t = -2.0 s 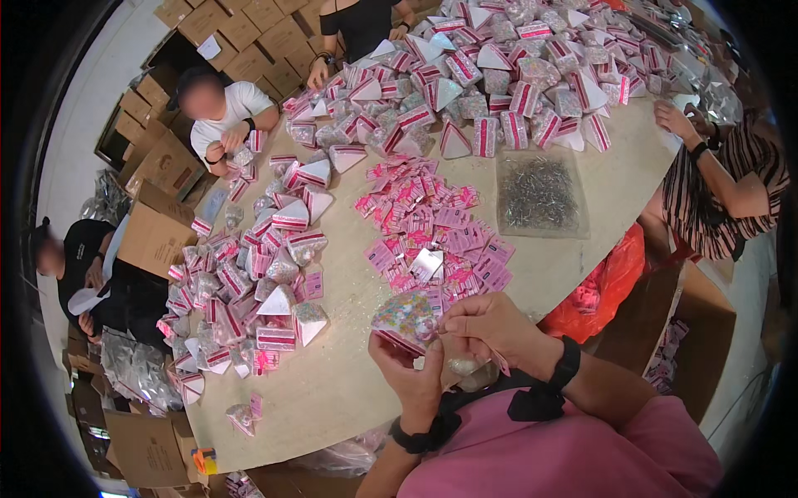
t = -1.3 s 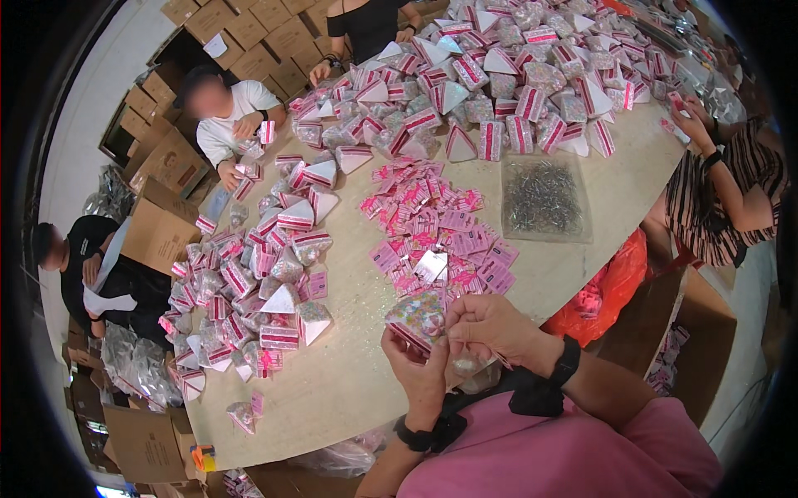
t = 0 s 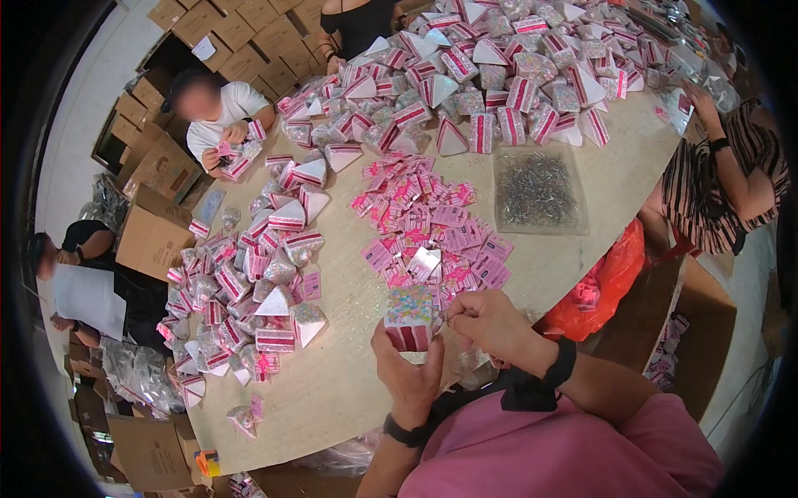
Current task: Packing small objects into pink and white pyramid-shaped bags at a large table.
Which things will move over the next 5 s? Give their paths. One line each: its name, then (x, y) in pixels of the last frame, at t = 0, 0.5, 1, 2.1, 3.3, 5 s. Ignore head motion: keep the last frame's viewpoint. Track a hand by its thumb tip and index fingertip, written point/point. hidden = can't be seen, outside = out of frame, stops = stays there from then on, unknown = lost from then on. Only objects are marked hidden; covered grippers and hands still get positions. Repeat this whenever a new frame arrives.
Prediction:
glittery cake-slice pouch with colorful top: (410, 317) (409, 318) (408, 320) (408, 322) (411, 325) (408, 335)
left hand: (435, 338)/(384, 319) (432, 336)/(387, 320) (427, 332)/(391, 316) (431, 339)/(388, 322) (427, 341)/(392, 323) (420, 346)/(386, 326)
right hand: (452, 321)/(452, 328) (451, 328)/(447, 332) (450, 328)/(447, 334) (447, 327)/(446, 332) (448, 333)/(453, 331) (449, 340)/(452, 340)

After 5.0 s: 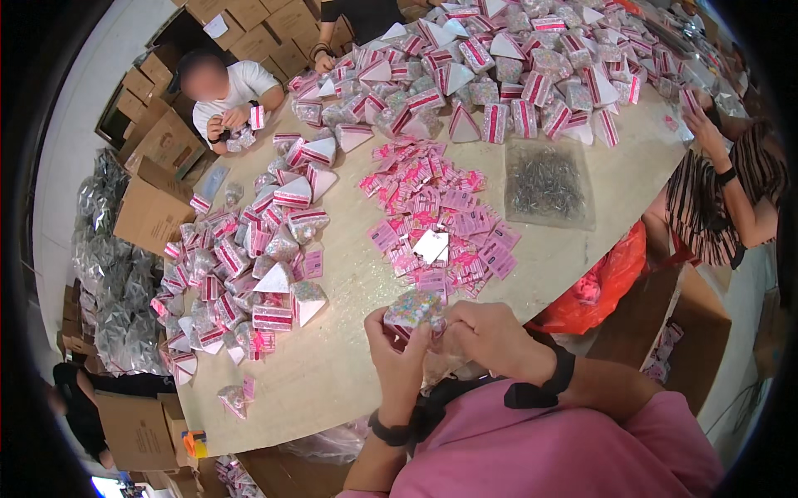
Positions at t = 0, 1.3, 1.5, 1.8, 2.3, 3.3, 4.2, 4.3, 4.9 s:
glittery cake-slice pouch with colorful top: (414, 315) (415, 319) (415, 318) (418, 318) (420, 320) (387, 304) (387, 304) (387, 304) (392, 293)
left hand: (425, 328)/(391, 306) (428, 337)/(394, 317) (428, 337)/(397, 317) (424, 333)/(394, 317) (410, 327)/(401, 319) (459, 348)/(454, 340) (453, 376)/(452, 370) (453, 383)/(455, 375) (392, 297)/(366, 276)
right hand: (455, 323)/(458, 324) (452, 325)/(453, 322) (454, 325)/(453, 328) (452, 325)/(453, 322) (457, 321)/(453, 323) (468, 335)/(467, 333) (463, 360)/(460, 365) (465, 366)/(461, 371) (451, 332)/(444, 336)

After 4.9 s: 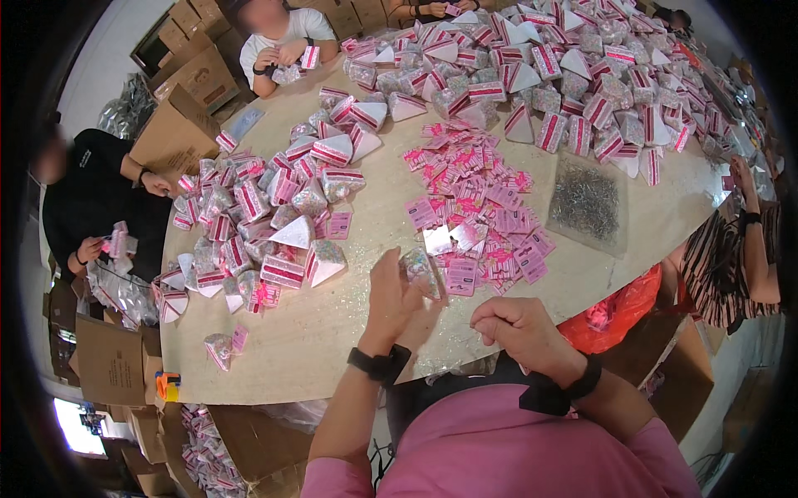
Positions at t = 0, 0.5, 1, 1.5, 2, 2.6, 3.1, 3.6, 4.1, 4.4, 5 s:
glittery cake-slice pouch with colorful top: (420, 273) (417, 293) (411, 301) (422, 299) (415, 289) (413, 289) (413, 287) (413, 286) (427, 283) (421, 281) (420, 283)
left hand: (418, 277)/(397, 249) (425, 299)/(394, 267) (408, 302)/(393, 271) (395, 316)/(392, 273) (403, 313)/(375, 272) (414, 316)/(369, 275) (423, 317)/(370, 277) (416, 315)/(368, 278) (419, 304)/(389, 273) (418, 303)/(380, 273) (428, 315)/(374, 275)
right hand: (483, 325)/(474, 328) (479, 321)/(473, 325) (476, 316)/(467, 318) (458, 319)/(451, 314) (450, 311)/(447, 308) (452, 309)/(454, 309) (455, 309)/(450, 305) (453, 307)/(444, 307) (452, 304)/(445, 305) (456, 299)/(446, 303) (459, 299)/(451, 309)

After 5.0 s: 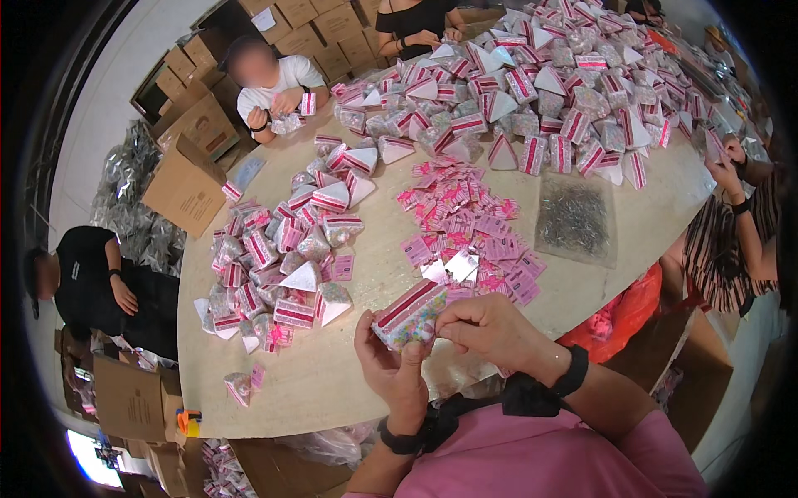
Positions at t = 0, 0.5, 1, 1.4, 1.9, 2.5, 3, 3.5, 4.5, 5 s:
pink and white cake-slice pouch with tag: (238, 388) (238, 388) (238, 388) (238, 388) (234, 370) (230, 352) (228, 361) stops
pink and white cake-slice pouch: (333, 303) (333, 303) (333, 303) (333, 303) (333, 303) (333, 303) (307, 255) (291, 272) stops
cake-slice pouch with white triangular base: (302, 278) (302, 278) (302, 278) (302, 278) (302, 278) (302, 278) (276, 276) (259, 284) stops
left hand: (418, 344)/(371, 312) (420, 341)/(372, 311) (427, 335)/(373, 315) (430, 331)/(391, 313) (215, 356)/(194, 363) (258, 324)/(237, 331) (330, 287)/(324, 272) (343, 263)/(333, 244) (444, 330)/(420, 299) (444, 328)/(420, 297)
right hand: (446, 328)/(441, 337) (446, 326)/(447, 337) (445, 329)/(446, 320) (441, 325)/(440, 316) (474, 324)/(471, 323) (474, 360)/(468, 343) (476, 361)/(470, 347) (472, 358)/(468, 347) (561, 238)/(561, 238) (570, 225)/(569, 226)

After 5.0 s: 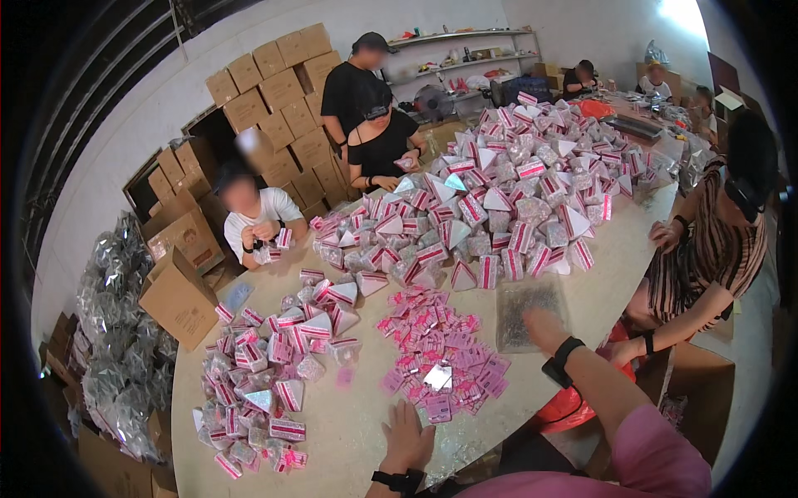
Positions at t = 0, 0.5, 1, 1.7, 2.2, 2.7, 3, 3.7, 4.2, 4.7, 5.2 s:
pink printed hang tag: hidden hidden hidden hidden (393, 381) (394, 380) (393, 380) (428, 405) (437, 412) (446, 430) (450, 439)
small metal fastener: hidden hidden hidden (533, 311) (489, 376) (485, 399) (487, 395) (453, 384) (434, 394) (431, 407) (429, 417)
right hand: (531, 322)/(531, 322) (547, 294)/(544, 295) (541, 293)/(539, 296) (535, 300)/(536, 300) (488, 379)/(492, 382) (482, 403)/(486, 404) (483, 401)/(488, 403) (459, 381)/(460, 378) (446, 387)/(443, 389) (435, 401)/(436, 406) (435, 412)/(433, 416)

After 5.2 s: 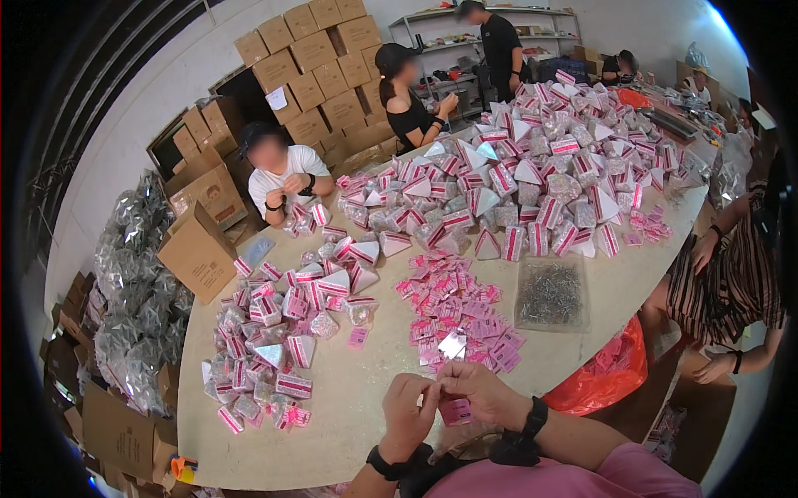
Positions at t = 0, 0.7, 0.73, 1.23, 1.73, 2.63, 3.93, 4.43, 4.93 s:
pink printed hang tag: (455, 411) (470, 419) (470, 419) hidden hidden (502, 406) (507, 421) (511, 421) (516, 416)
small metal fastener: (436, 385) (441, 402) (441, 402) (439, 395) (438, 404) (481, 368) (486, 380) (494, 383) (505, 381)
left hand: (438, 388)/(433, 380) (439, 409)/(434, 402) (439, 408)/(434, 403) (437, 398)/(439, 406) (433, 403)/(435, 414) (416, 408)/(417, 414) (414, 431)/(413, 425) (453, 419)/(441, 407) (464, 364)/(444, 333)
right hand: (442, 380)/(441, 384) (446, 398)/(446, 405) (445, 399)/(445, 405) (443, 405)/(445, 398) (448, 414)/(445, 408) (485, 369)/(480, 369) (487, 384)/(483, 387) (498, 385)/(493, 386) (508, 379)/(505, 382)

